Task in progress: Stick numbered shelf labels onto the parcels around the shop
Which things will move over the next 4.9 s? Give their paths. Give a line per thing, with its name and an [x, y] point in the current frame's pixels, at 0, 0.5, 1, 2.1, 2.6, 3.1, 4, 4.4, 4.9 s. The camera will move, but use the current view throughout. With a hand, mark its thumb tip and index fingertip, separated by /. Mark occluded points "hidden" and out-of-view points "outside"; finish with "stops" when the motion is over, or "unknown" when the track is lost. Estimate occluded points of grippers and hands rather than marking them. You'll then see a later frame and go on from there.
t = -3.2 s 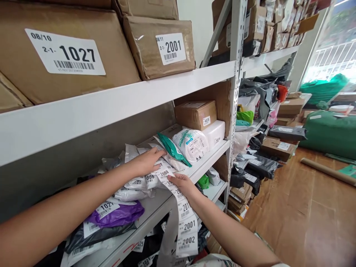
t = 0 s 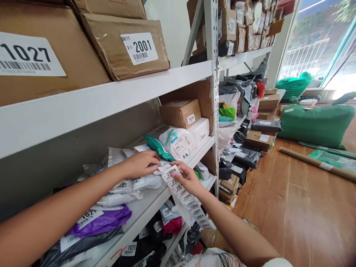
strip of numbered labels: [185, 196] [176, 197] [180, 198] [170, 198] [172, 198] [185, 199] [193, 207] [191, 205] [188, 212]
teal plastic mailer: [159, 148] [159, 148] [159, 147] [147, 143] [148, 144] [155, 152] stops
label 2010: hidden hidden hidden [158, 165] [159, 165] [159, 162] [158, 157] stops
label 2011: hidden hidden hidden hidden hidden [179, 173] [174, 203] [193, 140] [177, 135]
label 2002: hidden hidden hidden hidden hidden hidden [196, 213] [194, 205] hidden
left hand: [159, 165]/[162, 166] [161, 162]/[158, 163] [161, 160]/[159, 161] [159, 156]/[156, 157] [158, 155]/[155, 156] [172, 164]/[173, 153] [182, 200]/[180, 198] [183, 210]/[182, 214] unknown
right hand: [173, 175]/[173, 175] [160, 163]/[167, 168] [165, 163]/[174, 170] [160, 157]/[163, 163] [161, 159]/[168, 166] [184, 170]/[186, 177] [184, 192]/[183, 187] [198, 135]/[198, 134] [176, 129]/[179, 129]

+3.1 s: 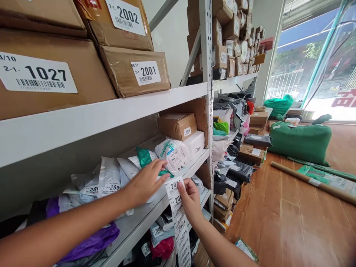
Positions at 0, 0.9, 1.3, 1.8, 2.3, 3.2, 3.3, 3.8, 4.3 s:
strip of numbered labels: [179, 215] [187, 223] [185, 221] [181, 230] [176, 239] [240, 230] [243, 227] [261, 251] [259, 264]
label 2011: [174, 185] [167, 219] [189, 152] [173, 146] stops
label 2001: hidden [182, 222] [178, 216] [177, 222] [175, 229] [240, 226] [240, 221] [252, 237] [248, 253]
label 2002: hidden [190, 231] [188, 222] hidden hidden hidden hidden [262, 253] hidden
left hand: [167, 177]/[169, 165] [175, 215]/[174, 213] [176, 227]/[175, 231] unknown
right hand: [179, 184]/[181, 191] [179, 207]/[177, 201] [194, 148]/[194, 148] [173, 141]/[175, 140] [176, 145]/[169, 137] [241, 220]/[240, 220] [245, 220]/[241, 214] [258, 238]/[256, 238] [253, 249]/[252, 253]

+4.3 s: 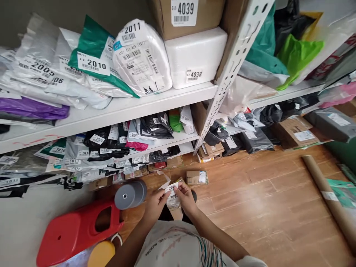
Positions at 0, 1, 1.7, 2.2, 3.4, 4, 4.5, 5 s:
strip of numbered labels: [172, 196] [154, 169] [154, 171] [154, 174] [160, 169] [159, 170] [160, 167] [160, 167]
label 2001: [172, 187] [154, 162] [153, 163] [152, 163] hidden hidden hidden hidden
label 2002: hidden hidden [154, 164] [154, 167] [158, 159] [160, 159] hidden hidden
left hand: [170, 193]/[168, 201] [153, 163]/[154, 160] [153, 162]/[153, 161] [152, 162]/[151, 158] [158, 159]/[156, 157] stops
right hand: [175, 189]/[175, 189] [155, 163]/[155, 163] [156, 164]/[155, 166] [155, 167]/[156, 169] [160, 159]/[161, 161] [160, 165]/[160, 165] [161, 159]/[160, 160] [161, 159]/[160, 159]

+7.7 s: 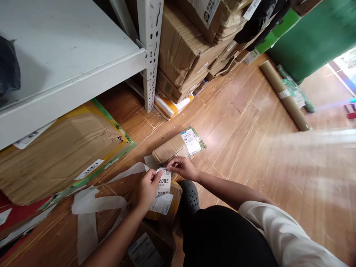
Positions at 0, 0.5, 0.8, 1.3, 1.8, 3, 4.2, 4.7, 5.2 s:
strip of numbered labels: [163, 183] [139, 201] [138, 209] [137, 223] [139, 202] [145, 197] [141, 221] outside outside
cardboard box with green patterned end: [178, 148] [178, 148] [178, 148] [177, 152] [175, 143] [179, 130] stops
cardboard box with yellow tape: [164, 203] [164, 203] [164, 203] [164, 203] [157, 197] [153, 160] stops
plain brown box with shipping label: [147, 248] [147, 248] [147, 248] [147, 248] [147, 248] [147, 248] [147, 248] [142, 252] [134, 226]
label 2004: [165, 172] [213, 137] [199, 135] hidden hidden hidden hidden hidden hidden
label 2005: [164, 182] hidden hidden hidden [139, 194] [146, 190] [159, 181] [166, 180] hidden
left hand: [162, 172]/[159, 178] [139, 212]/[134, 216] unknown
right hand: [167, 170]/[167, 169] [212, 134]/[214, 135] [199, 137]/[197, 135] [191, 139]/[192, 129] [178, 162]/[159, 149] [150, 194]/[145, 190] [163, 184]/[164, 183] [162, 180]/[168, 179] [159, 185]/[165, 188]

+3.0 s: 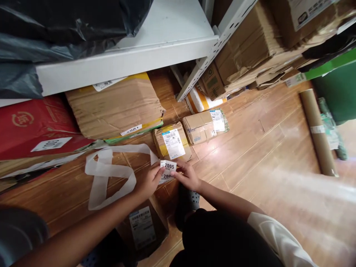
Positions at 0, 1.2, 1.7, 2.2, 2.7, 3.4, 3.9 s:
strip of numbered labels: [166, 172] [155, 192] [122, 250] [125, 228] [145, 199] [149, 200] [152, 226]
plain brown box with shipping label: [142, 226] [142, 226] [142, 220] [144, 195] [141, 168] stops
label 2005: [169, 167] [179, 164] [180, 167] hidden hidden hidden hidden
left hand: [165, 168]/[169, 169] [160, 195]/[154, 198] [138, 237]/[155, 234] [132, 201]/[150, 195] [137, 192]/[137, 185] [149, 186]/[148, 185] [153, 205]/[153, 214]
right hand: [172, 171]/[168, 166] [182, 168]/[183, 168] [178, 166]/[181, 167] [173, 169]/[176, 174] [154, 195]/[148, 177] [154, 188]/[156, 183] [158, 219]/[157, 213]

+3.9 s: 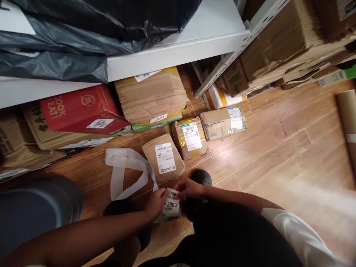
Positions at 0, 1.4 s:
strip of numbered labels: [170, 205] [169, 196]
left hand: [171, 188]/[170, 196] [172, 195]/[168, 194]

